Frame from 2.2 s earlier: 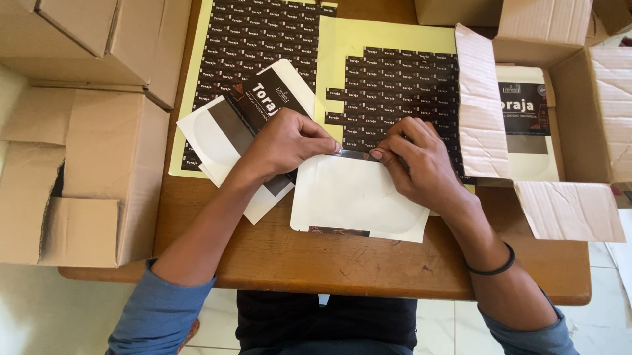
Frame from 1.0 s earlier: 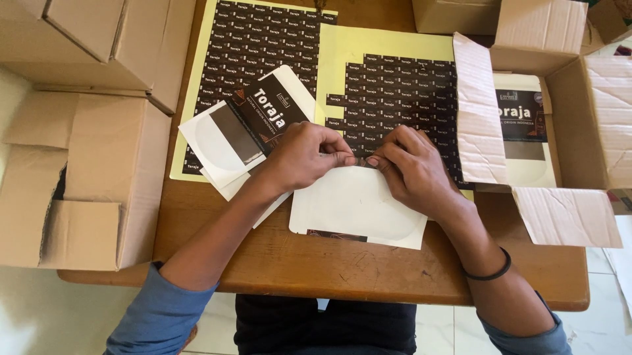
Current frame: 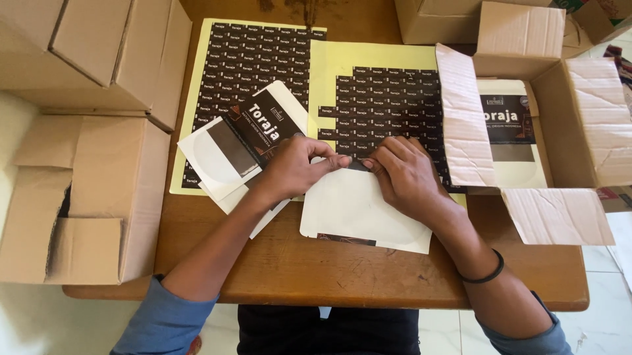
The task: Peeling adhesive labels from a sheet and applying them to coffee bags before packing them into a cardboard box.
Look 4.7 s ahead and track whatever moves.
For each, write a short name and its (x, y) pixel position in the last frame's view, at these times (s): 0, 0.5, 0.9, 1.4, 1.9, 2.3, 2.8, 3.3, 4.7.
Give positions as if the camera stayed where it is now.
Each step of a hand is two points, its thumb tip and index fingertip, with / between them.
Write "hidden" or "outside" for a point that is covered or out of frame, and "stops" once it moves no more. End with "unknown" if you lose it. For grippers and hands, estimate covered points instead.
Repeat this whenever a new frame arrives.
white coffee pouch with dark label: (367, 205) (357, 199) (359, 196) (362, 198) (365, 200) (366, 202) (357, 201) (351, 210) (350, 209)
left hand: (347, 159)/(341, 167) (337, 149)/(329, 165) (338, 150)/(330, 164) (340, 152)/(333, 166) (345, 155)/(338, 167) (347, 155)/(341, 169) (328, 159)/(336, 158) (346, 174)/(343, 179) (357, 170)/(347, 171)
right hand: (366, 160)/(376, 167) (375, 153)/(384, 168) (373, 153)/(385, 166) (371, 154)/(387, 166) (368, 157)/(377, 163) (364, 161)/(376, 165) (379, 151)/(388, 157) (364, 161)/(376, 167) (362, 161)/(374, 169)

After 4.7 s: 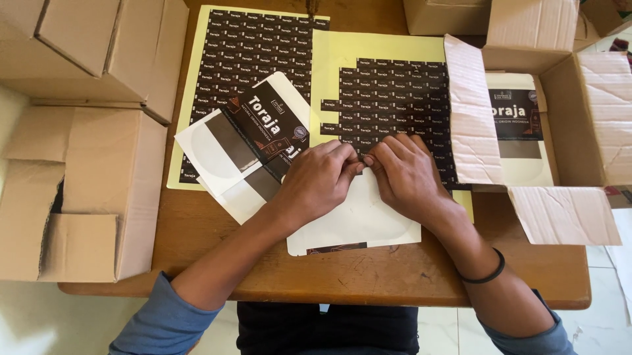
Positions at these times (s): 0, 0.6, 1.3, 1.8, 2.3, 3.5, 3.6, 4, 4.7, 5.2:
white coffee pouch with dark label: (353, 206) (351, 202) (353, 196) (355, 192) (354, 189) (355, 183) (355, 183) (355, 180) (354, 185) (358, 193)
left hand: (361, 167)/(351, 167) (362, 162)/(353, 163) (355, 155)/(340, 160) (348, 147)/(329, 154) (343, 141)/(325, 152) (323, 122)/(314, 146) (325, 128)/(313, 147) (322, 122)/(312, 139) (328, 129)/(319, 144) (339, 141)/(329, 153)
right hand: (366, 157)/(378, 165) (376, 149)/(386, 159) (390, 137)/(394, 148) (393, 134)/(398, 147) (397, 133)/(400, 145) (400, 131)/(403, 143) (401, 131)/(403, 143) (405, 128)/(403, 140) (397, 132)/(401, 145) (384, 139)/(396, 156)

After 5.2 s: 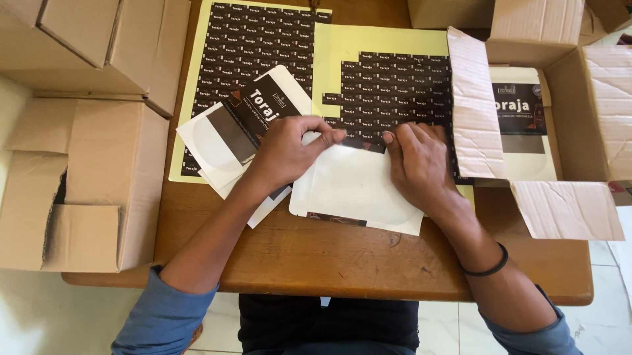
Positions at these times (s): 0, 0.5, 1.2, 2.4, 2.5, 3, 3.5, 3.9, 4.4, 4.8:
white coffee pouch with dark label: (359, 186) (365, 191) (361, 198) (360, 143) (361, 144) (360, 156) (363, 166) (364, 173) (359, 171) (364, 162)
left hand: (340, 134)/(330, 146) (349, 141)/(339, 155) (349, 140)/(342, 152) (361, 153)/(347, 136) (361, 147)/(349, 138) (366, 157)/(350, 148) (367, 159)/(355, 145) (364, 140)/(356, 150) (363, 142)/(349, 144) (368, 157)/(354, 149)
right hand: (386, 133)/(398, 150) (374, 145)/(387, 148) (370, 164)/(370, 159) (369, 143)/(373, 126) (372, 138)/(373, 129) (362, 146)/(368, 133) (358, 153)/(370, 136) (369, 137)/(372, 138) (366, 143)/(373, 139) (391, 119)/(382, 127)

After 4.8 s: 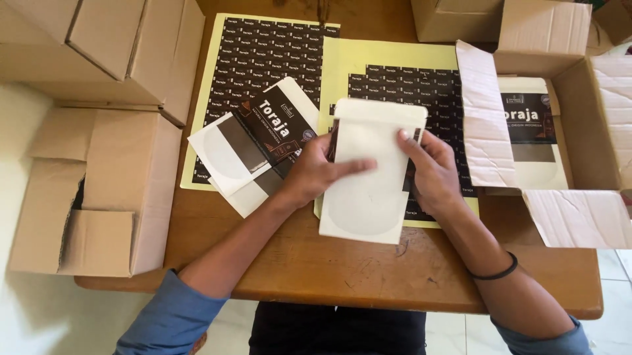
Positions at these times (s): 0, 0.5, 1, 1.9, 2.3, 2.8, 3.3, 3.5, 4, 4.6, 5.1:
white coffee pouch with dark label: (371, 171) (370, 150) (372, 144) (382, 150) (382, 150) (380, 152) (381, 154) (378, 151) (373, 151) stops
left hand: (375, 166)/(361, 158) (368, 144)/(354, 145) (378, 165)/(360, 150) (361, 144)/(353, 169) (364, 144)/(356, 169) (371, 156)/(362, 169) (370, 156)/(364, 168) (372, 154)/(363, 157) (365, 155)/(357, 150) (364, 158)/(351, 136) (366, 157)/(354, 129)
right hand: (398, 128)/(389, 136) (370, 154)/(375, 153) (390, 132)/(385, 136) (376, 152)/(383, 154) (377, 151)/(383, 153) (379, 155)/(398, 135) (377, 155)/(399, 129) (378, 158)/(397, 129) (383, 150)/(389, 137) (380, 152)/(385, 141) (384, 148)/(388, 138)

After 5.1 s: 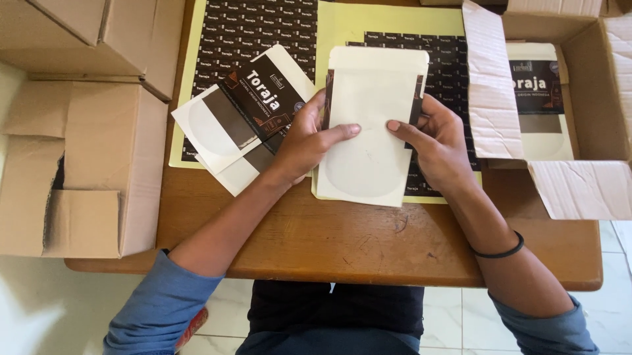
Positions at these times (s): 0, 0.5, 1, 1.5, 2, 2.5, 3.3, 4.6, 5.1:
white coffee pouch with dark label: (370, 126) (375, 118) (375, 101) (378, 100) (373, 92) (374, 91) (378, 97) (379, 93) (378, 88)
left hand: (362, 127)/(349, 99) (353, 108)/(346, 90) (357, 108)/(355, 106) (362, 108)/(359, 109) (354, 104)/(352, 105) (367, 121)/(359, 117) (372, 127)/(366, 122) (372, 119)/(359, 117) (373, 120)/(363, 116)
right hand: (381, 117)/(385, 106) (388, 113)/(390, 98) (369, 132)/(383, 104) (375, 132)/(394, 86) (377, 134)/(403, 77) (379, 133)/(404, 78) (382, 128)/(405, 84) (375, 122)/(388, 107) (397, 102)/(392, 98)

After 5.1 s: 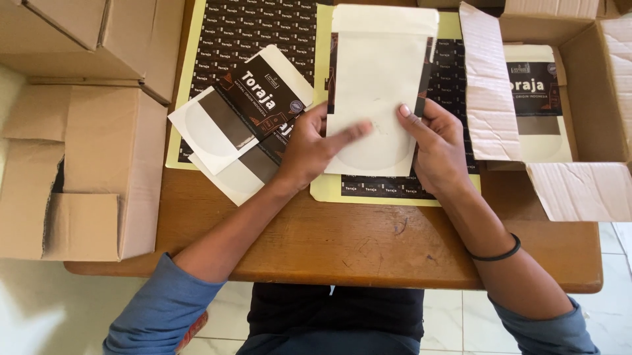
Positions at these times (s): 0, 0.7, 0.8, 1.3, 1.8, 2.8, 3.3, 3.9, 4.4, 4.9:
white coffee pouch with dark label: (377, 91) (372, 86) (373, 81) (374, 71) (369, 58) (372, 53) (364, 70) (376, 90) (376, 97) (373, 119)
left hand: (372, 123)/(362, 118) (344, 121)/(346, 129) (374, 131)/(364, 133) (366, 131)/(357, 128) (337, 110)/(347, 126) (366, 120)/(356, 111) (366, 120)/(354, 112) (372, 137)/(360, 116) (363, 129)/(356, 120) (364, 125)/(350, 142)
right hand: (396, 105)/(391, 100) (370, 124)/(378, 118) (375, 118)/(379, 111) (406, 110)/(391, 104) (374, 128)/(376, 117) (402, 107)/(392, 106) (422, 97)/(398, 99) (386, 124)/(387, 107) (398, 105)/(389, 100) (381, 122)/(382, 122)

